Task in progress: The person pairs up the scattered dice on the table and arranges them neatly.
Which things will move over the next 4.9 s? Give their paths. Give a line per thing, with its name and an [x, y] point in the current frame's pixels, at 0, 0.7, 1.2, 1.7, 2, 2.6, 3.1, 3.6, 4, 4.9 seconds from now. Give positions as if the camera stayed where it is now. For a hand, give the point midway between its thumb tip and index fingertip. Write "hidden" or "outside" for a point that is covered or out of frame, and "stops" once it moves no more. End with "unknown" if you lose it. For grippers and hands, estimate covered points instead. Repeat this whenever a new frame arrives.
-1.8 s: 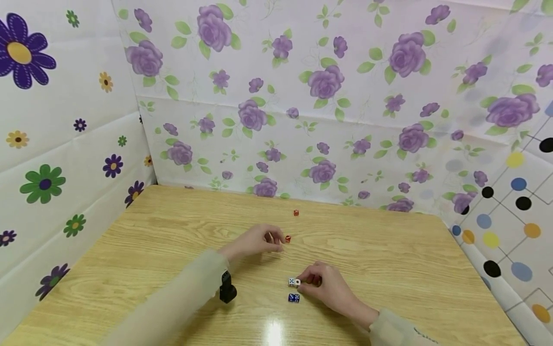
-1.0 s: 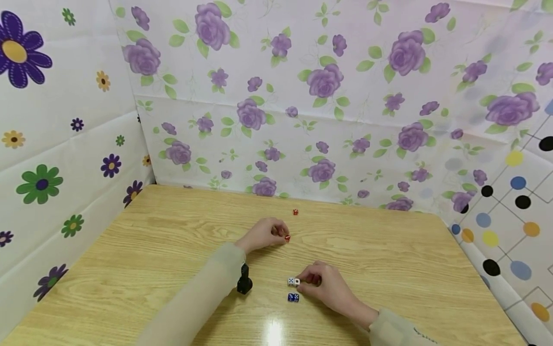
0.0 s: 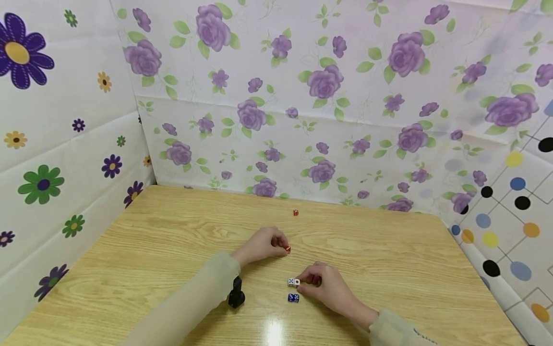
small red die: [288, 250] [290, 258] [290, 260] [291, 265] stops
left hand: [285, 249] [287, 257] [287, 260] [287, 264] stops

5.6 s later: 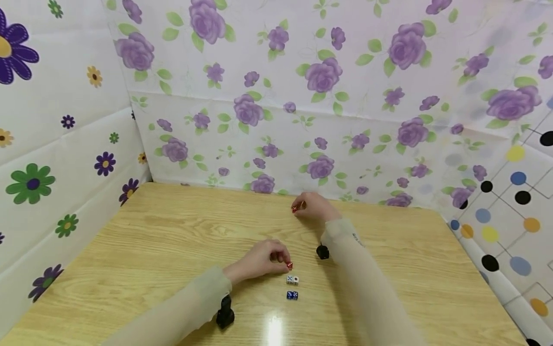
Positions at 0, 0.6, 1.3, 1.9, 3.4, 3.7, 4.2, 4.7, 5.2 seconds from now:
small red die: [294, 210] [294, 209] [296, 211] [295, 225] [299, 261] [297, 264] stops
right hand: [290, 210] [290, 209] [292, 213] [291, 226] [293, 261] [293, 264] stops

